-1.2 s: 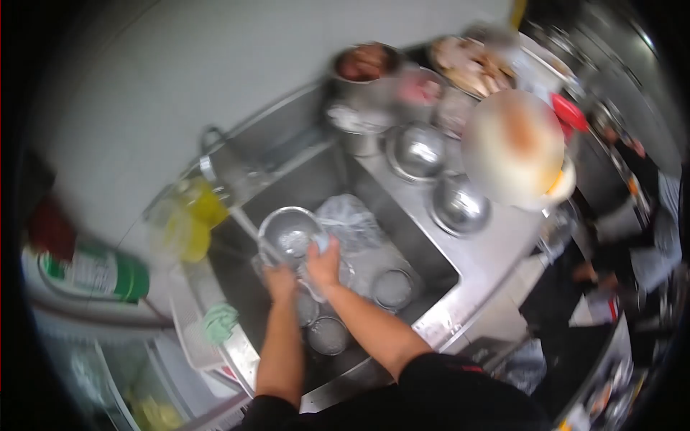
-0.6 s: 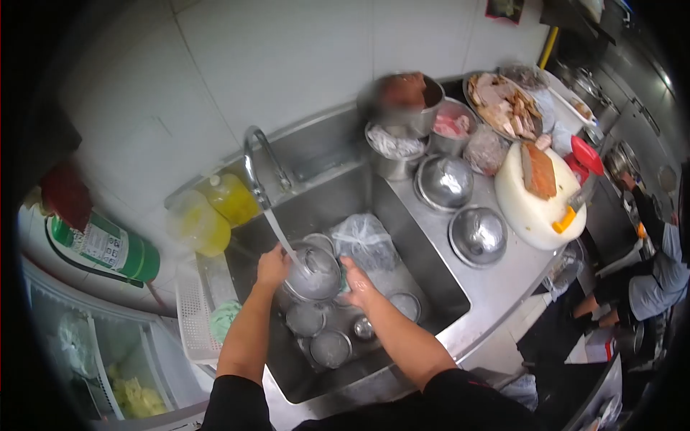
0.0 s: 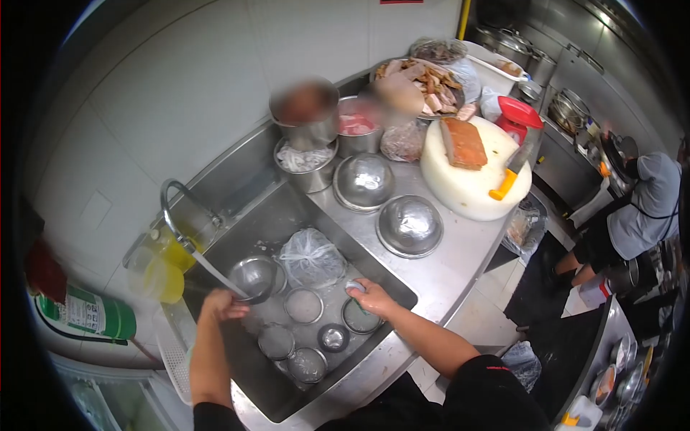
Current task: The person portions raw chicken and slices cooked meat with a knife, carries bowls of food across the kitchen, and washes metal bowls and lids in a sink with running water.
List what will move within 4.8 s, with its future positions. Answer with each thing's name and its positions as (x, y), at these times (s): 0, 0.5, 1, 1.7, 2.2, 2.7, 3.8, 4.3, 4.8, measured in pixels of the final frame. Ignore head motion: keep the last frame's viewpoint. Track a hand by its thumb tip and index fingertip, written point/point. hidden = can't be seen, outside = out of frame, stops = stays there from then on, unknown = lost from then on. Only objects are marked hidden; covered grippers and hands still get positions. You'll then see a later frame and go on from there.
steel bowl: (253, 279) (367, 169) (367, 176) (367, 176) (367, 176) (367, 176) hidden hidden hidden
steel bowl: (410, 225) (410, 225) (410, 225) (410, 225) (421, 220) (441, 218) (366, 188) stops
small steel bowl: (304, 306) (304, 306) (304, 306) (304, 306) (304, 306) (304, 306) (272, 294) (261, 289) (260, 306)
blue-green scrub sponge: (355, 287) (348, 296) hidden hidden hidden hidden (343, 289) (300, 286) (257, 282)
left hand: (236, 294)/(241, 295) (348, 181)/(382, 157) (385, 241)/(384, 244) (404, 231)/(402, 233) (400, 220)/(398, 220) (421, 209)/(421, 212) (267, 306)/(260, 297) (241, 298)/(246, 296) (251, 319)/(254, 315)
right hand: (348, 290)/(354, 281) (344, 301)/(351, 284) (342, 306)/(345, 290) (346, 310)/(341, 292) (350, 310)/(345, 291) (344, 313)/(340, 290) (336, 280)/(336, 279) (267, 316)/(259, 304) (259, 285)/(254, 278)

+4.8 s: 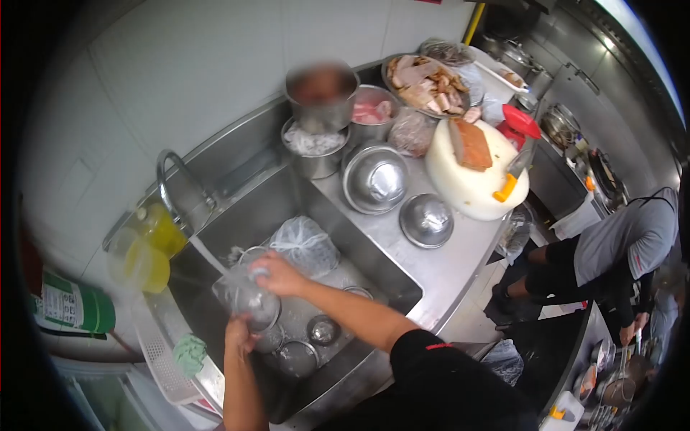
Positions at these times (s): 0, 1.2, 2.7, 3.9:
small steel bowl: (254, 297) (454, 224) (425, 214) (425, 214)
small steel bowl: (358, 296) hidden (283, 275) (276, 264)
blue-green scrub sponge: (257, 272) hidden (256, 266) (166, 300)
left hand: (243, 311)/(246, 307) (457, 246)/(477, 230) (254, 285)/(259, 287) (245, 291)/(243, 281)
right hand: (259, 275)/(253, 268) (376, 308)/(371, 293) (257, 285)/(256, 260) (170, 309)/(166, 282)

